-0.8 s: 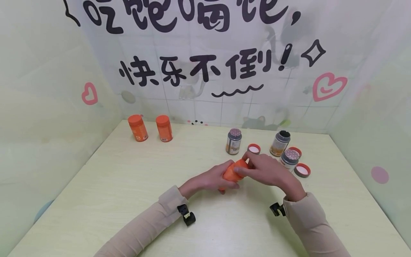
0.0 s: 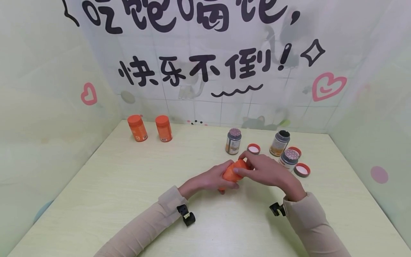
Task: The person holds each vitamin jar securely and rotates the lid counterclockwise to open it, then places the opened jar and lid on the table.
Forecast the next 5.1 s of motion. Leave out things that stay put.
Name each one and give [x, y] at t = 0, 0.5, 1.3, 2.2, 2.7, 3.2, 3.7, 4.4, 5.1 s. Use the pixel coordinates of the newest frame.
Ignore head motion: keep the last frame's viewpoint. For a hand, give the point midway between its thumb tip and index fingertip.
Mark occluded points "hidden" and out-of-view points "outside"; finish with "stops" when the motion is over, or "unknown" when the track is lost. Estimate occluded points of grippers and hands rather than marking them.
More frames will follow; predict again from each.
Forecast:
orange vitamin jar: [230, 175] [230, 175] [231, 175] [228, 165] [234, 161] [238, 161] stops
orange jar lid: [241, 166] [242, 166] [245, 167] [256, 156] [256, 158] [257, 159] [257, 161] [255, 164] [255, 169]
left hand: [233, 179] [233, 179] [233, 179] [230, 162] [235, 156] [239, 158] [238, 161] [213, 162] [153, 140]
right hand: [231, 168] [232, 170] [236, 169] [245, 156] [246, 161] [246, 159] [246, 159] [244, 164] [245, 170]

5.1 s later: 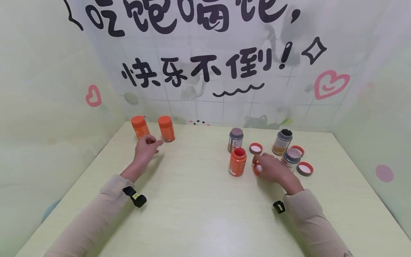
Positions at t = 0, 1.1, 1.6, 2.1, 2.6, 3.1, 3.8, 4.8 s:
orange vitamin jar with foil seal: [141, 130] [142, 132] [141, 133] [149, 143] [183, 155] [208, 170] [233, 180] [233, 181]
orange jar lid: [138, 121] [138, 121] [138, 122] [147, 131] [185, 144] [215, 159] [241, 169] [240, 169]
left hand: [155, 140] [137, 127] [135, 128] [145, 138] [181, 150] [210, 166] [239, 180] [237, 183]
right hand: [248, 169] [247, 165] [245, 171] [243, 172] [240, 173] [237, 172] [232, 167] [236, 174]

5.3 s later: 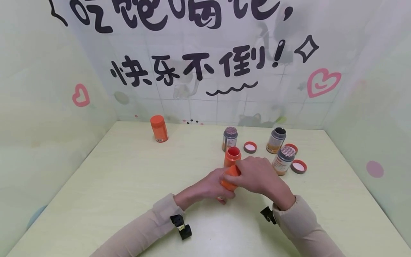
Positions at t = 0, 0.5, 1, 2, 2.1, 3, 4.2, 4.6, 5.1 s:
orange jar lid: [234, 171] [237, 176] [236, 175] [238, 176] [238, 176] stops
right hand: [227, 178] [232, 181] [229, 182] [231, 183] [233, 183] stops

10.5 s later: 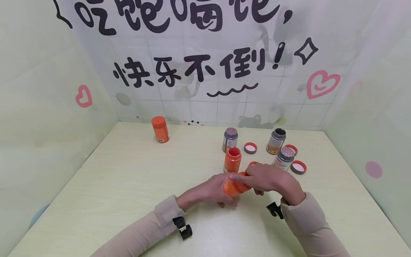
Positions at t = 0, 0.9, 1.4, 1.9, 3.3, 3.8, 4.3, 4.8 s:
orange vitamin jar with foil seal: [231, 187] [231, 187] [230, 186] [229, 185] [196, 136] [193, 137] stops
orange jar lid: [243, 179] [243, 178] [242, 179] [243, 174] [244, 163] [241, 160] [232, 157] [214, 140]
left hand: [235, 194] [235, 194] [235, 195] [231, 195] [196, 131] [193, 133] [191, 135] [171, 133]
right hand: [236, 184] [234, 184] [232, 185] [233, 179] [233, 166] [232, 161] [221, 159] [206, 140]

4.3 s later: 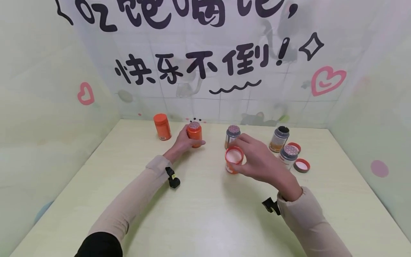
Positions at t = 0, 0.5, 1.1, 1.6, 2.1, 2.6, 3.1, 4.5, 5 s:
orange jar lid: [234, 156] [216, 139] hidden hidden hidden hidden [212, 143] stops
orange vitamin jar with lid: [162, 127] [162, 127] [162, 127] [162, 127] [162, 128] [162, 128] [163, 130] [214, 171] [231, 174]
left hand: [193, 133] [173, 131] [154, 128] [157, 125] [157, 125] [158, 126] [158, 129] [216, 172] [234, 178]
right hand: [223, 158] [208, 138] [198, 139] [196, 141] [199, 142] [198, 140] [189, 167] [227, 172] [230, 169]

